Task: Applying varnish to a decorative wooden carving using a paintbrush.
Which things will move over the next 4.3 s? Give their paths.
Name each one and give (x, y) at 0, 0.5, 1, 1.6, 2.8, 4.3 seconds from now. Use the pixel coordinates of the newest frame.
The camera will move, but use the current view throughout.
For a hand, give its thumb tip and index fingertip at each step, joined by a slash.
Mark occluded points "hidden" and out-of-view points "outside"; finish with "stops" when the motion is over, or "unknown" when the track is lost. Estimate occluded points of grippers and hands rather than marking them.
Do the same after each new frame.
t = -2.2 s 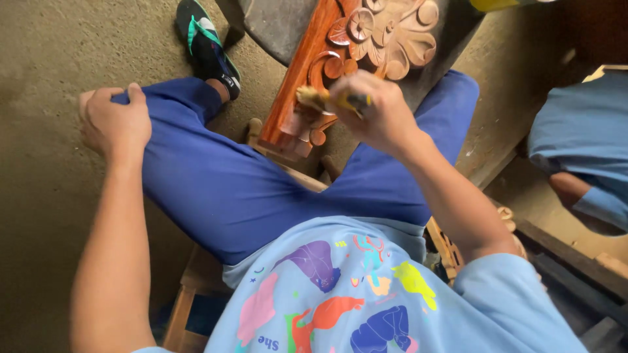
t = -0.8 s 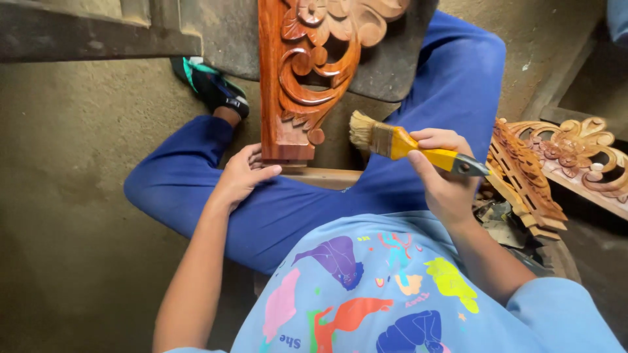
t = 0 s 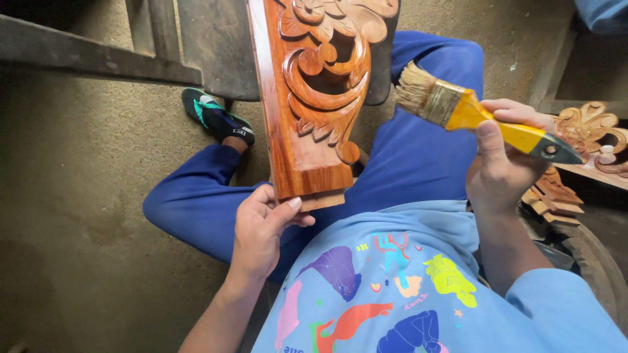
yellow-handled paintbrush: (479, 118) (508, 114) (422, 118) (436, 103) (358, 117) (359, 88)
carved floral wooden panel: (319, 74) (322, 73) (320, 71) (302, 79) (298, 37) (298, 37)
left hand: (292, 206)/(295, 198) (288, 215)/(302, 197) (306, 198)/(300, 196) (277, 204)/(273, 200) (289, 154)/(287, 149) outside
right hand: (484, 125)/(508, 119) (523, 123)/(542, 115) (419, 118)/(445, 128) (438, 95)/(456, 106) (348, 128)/(358, 126) (358, 91)/(364, 75)

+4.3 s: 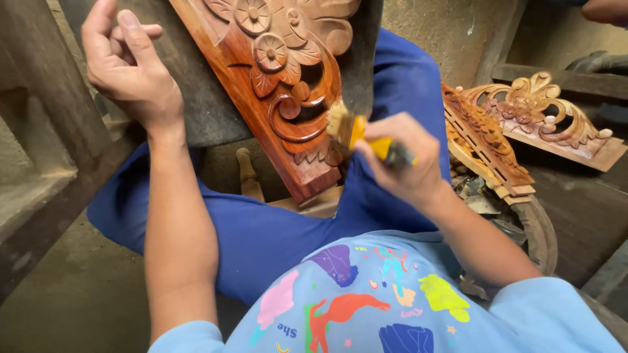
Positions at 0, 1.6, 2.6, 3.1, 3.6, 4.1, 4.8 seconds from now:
yellow-handled paintbrush: (365, 137) (373, 100) hidden hidden outside (614, 13) (360, 196)
left hand: (125, 22)/(113, 2) (166, 29)/(151, 10) outside outside outside (290, 46)/(297, 28) (151, 225)/(108, 220)
right hand: (362, 138)/(372, 125) (371, 117)/(376, 103) unknown

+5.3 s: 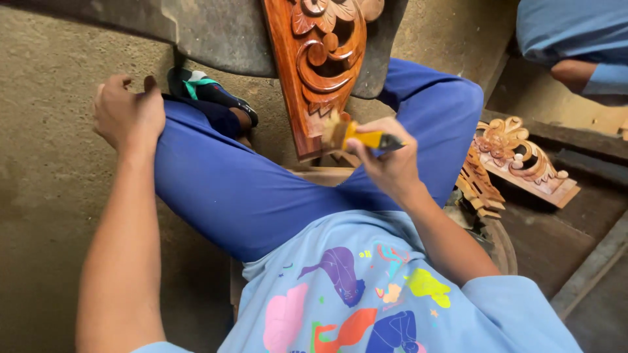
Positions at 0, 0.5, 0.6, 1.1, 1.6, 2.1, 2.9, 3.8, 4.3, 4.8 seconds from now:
yellow-handled paintbrush: (357, 136) (357, 117) (393, 96) (364, 120) (353, 126) (350, 138) (367, 133) (351, 126) (342, 143) (355, 134)
left hand: (150, 79)/(132, 83) (147, 79)/(132, 86) (144, 82)/(131, 86) (144, 85)/(132, 91) (142, 83)/(130, 96) (147, 83)/(132, 95) (141, 84)/(132, 98) (140, 80)/(129, 93) stops
right hand: (350, 143)/(359, 131) (350, 120)/(363, 109) (385, 99)/(398, 89) (356, 122)/(369, 114) (346, 134)/(357, 121) (352, 149)/(348, 136) (359, 137)/(377, 130) (340, 131)/(359, 126) (331, 145)/(349, 145) (342, 136)/(360, 139)

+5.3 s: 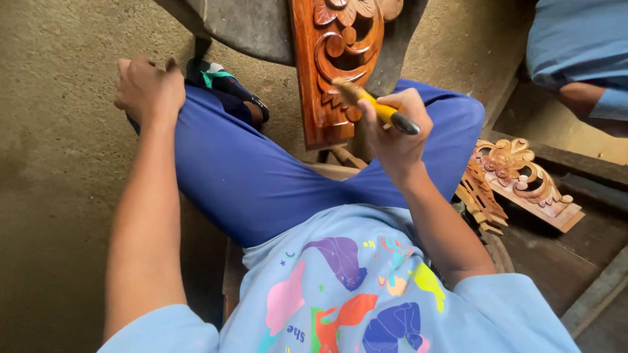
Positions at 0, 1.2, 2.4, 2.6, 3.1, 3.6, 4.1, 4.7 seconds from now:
yellow-handled paintbrush: (373, 105) (422, 117) (348, 159) (352, 155) (445, 141) (425, 145) (406, 54) outside
left hand: (171, 60)/(154, 70) (174, 62)/(164, 69) (176, 59)/(164, 71) (175, 60)/(163, 71) (172, 56)/(160, 65) (174, 54)/(163, 53) (246, 58)/(246, 52) (220, 12)/(219, 5)
right hand: (363, 103)/(381, 105) (414, 123)/(427, 116) (348, 177)/(344, 164) (357, 173)/(348, 160) (445, 144)/(458, 141) (421, 141)/(434, 139) (383, 61)/(400, 42) outside

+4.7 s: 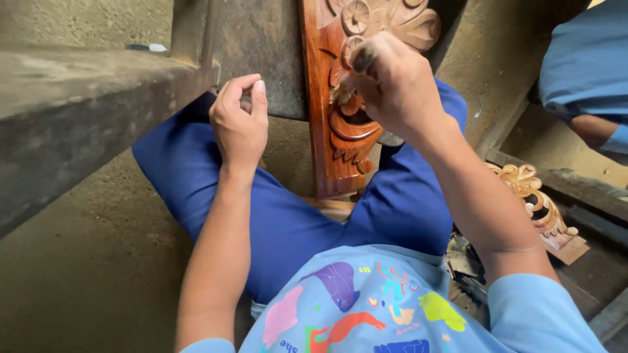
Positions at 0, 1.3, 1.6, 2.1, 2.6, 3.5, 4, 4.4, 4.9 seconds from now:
yellow-handled paintbrush: (353, 76) (458, 116) (436, 143) (469, 139) (486, 140) outside outside outside outside
left hand: (259, 87)/(258, 80) (272, 93)/(272, 88) (275, 96)/(275, 90) (274, 97)/(275, 91) (287, 99)/(290, 93) outside outside outside (498, 11)/outside
right hand: (351, 77)/(360, 68) (477, 109)/(478, 109) (440, 141)/(447, 136) (467, 137)/(480, 136) (487, 137)/(499, 133) outside outside outside outside

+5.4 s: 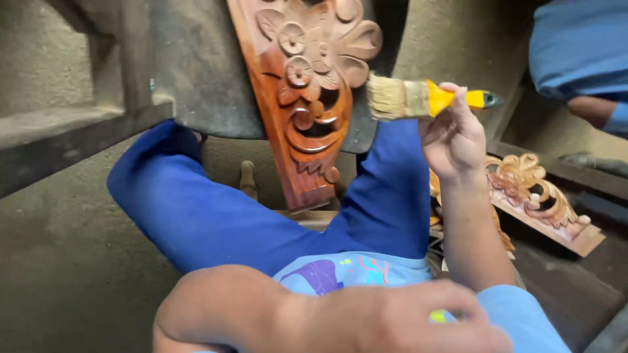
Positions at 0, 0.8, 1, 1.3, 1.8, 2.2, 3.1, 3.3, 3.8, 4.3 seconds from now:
yellow-handled paintbrush: (435, 98) (353, 56) (343, 21) (336, 48) (338, 57) (349, 30) (348, 24) (339, 76) (333, 98) (335, 99)
left hand: (424, 321)/(429, 303) (181, 68)/(182, 54) (187, 69)/(182, 54) (185, 70)/(182, 56) (182, 59)/(171, 42) (193, 65)/(175, 44) (194, 68)/(176, 50) stops
right hand: (464, 88)/(447, 87) (339, 66)/(344, 52) (333, 32)/(336, 11) (320, 45)/(324, 40) (326, 62)/(326, 50) (341, 27)/(349, 16) (336, 25)/(342, 11) (331, 89)/(335, 69) (335, 115)/(330, 101) (339, 112)/(330, 100)

